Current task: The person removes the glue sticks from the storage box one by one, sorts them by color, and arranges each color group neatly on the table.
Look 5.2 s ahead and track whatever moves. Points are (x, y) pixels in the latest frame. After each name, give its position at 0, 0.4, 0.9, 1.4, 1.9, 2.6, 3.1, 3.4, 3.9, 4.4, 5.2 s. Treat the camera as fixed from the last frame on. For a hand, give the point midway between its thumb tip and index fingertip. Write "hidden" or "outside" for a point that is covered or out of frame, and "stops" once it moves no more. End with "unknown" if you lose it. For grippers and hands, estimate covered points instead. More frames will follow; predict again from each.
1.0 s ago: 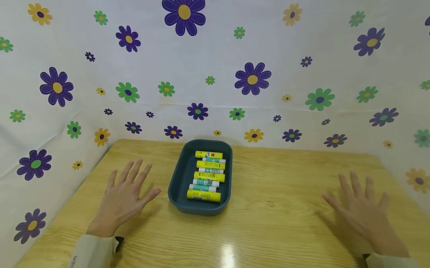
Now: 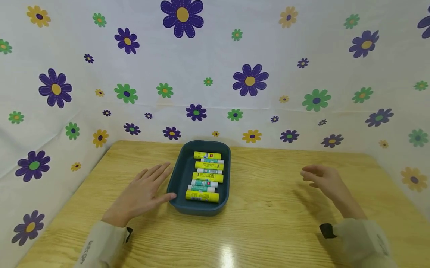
left hand: (176, 179) (179, 182) (185, 188) stops
right hand: (300, 170) (287, 162) (272, 156) (250, 152) (229, 152) (213, 160) (205, 169) (202, 176) (201, 183) (201, 190) (201, 195)

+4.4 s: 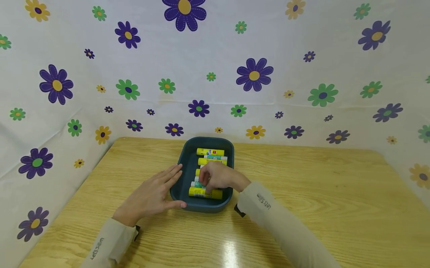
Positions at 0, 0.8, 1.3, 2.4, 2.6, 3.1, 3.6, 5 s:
yellow glue stick: (206, 193) (204, 196) (204, 202) (206, 182) (211, 174) (231, 163) (247, 162) (260, 169)
right hand: (205, 187) (204, 192) (199, 188) (204, 173) (209, 164) (230, 153) (247, 153) (260, 160)

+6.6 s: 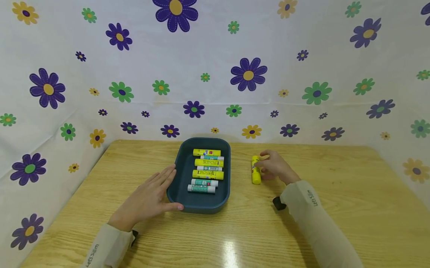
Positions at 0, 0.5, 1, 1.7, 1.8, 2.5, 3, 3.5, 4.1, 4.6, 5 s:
yellow glue stick: (256, 170) (250, 170) (251, 172) (269, 172) (270, 172) (267, 172) stops
right hand: (257, 159) (251, 160) (250, 162) (266, 163) (267, 163) (265, 163) (265, 163) (264, 163) (266, 160) (262, 145) (245, 136)

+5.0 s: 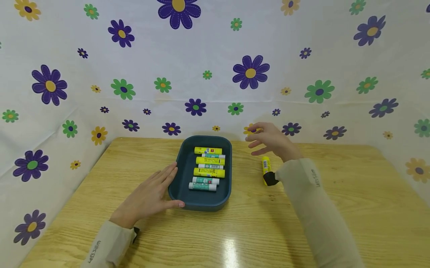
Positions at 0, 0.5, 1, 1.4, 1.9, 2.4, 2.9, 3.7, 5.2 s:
white and green glue stick: (202, 187) (202, 187) (202, 187) (202, 187) (202, 187) (201, 193) (200, 180) (215, 162) (261, 186)
right hand: (247, 135) (226, 141) (212, 153) (206, 163) (202, 173) (202, 188) (198, 176) (215, 156) (259, 177)

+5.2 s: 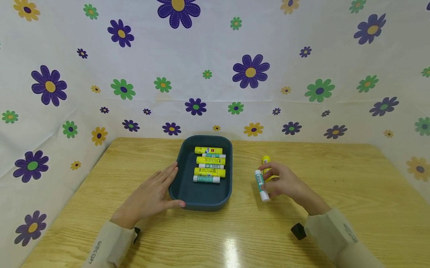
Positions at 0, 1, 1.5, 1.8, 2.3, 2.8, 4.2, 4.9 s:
white and green glue stick: (261, 185) (273, 201) (273, 203) (274, 203) (274, 198) stops
right hand: (259, 177) (270, 193) (270, 194) (272, 193) (265, 171) (237, 156) (206, 162) (204, 166)

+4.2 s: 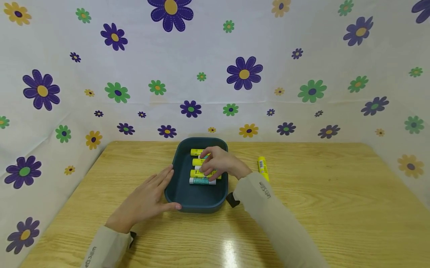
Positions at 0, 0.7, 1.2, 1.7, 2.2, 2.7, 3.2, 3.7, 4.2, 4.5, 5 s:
white and green glue stick: (203, 181) (203, 181) (203, 181) (202, 182) (201, 184) (200, 175) (207, 167) (220, 164) (237, 167) (246, 172) (262, 180)
right hand: (201, 163) (200, 168) (201, 173) (203, 176) (199, 178) (198, 170) (207, 161) (219, 157) (235, 160) (246, 165) (260, 172)

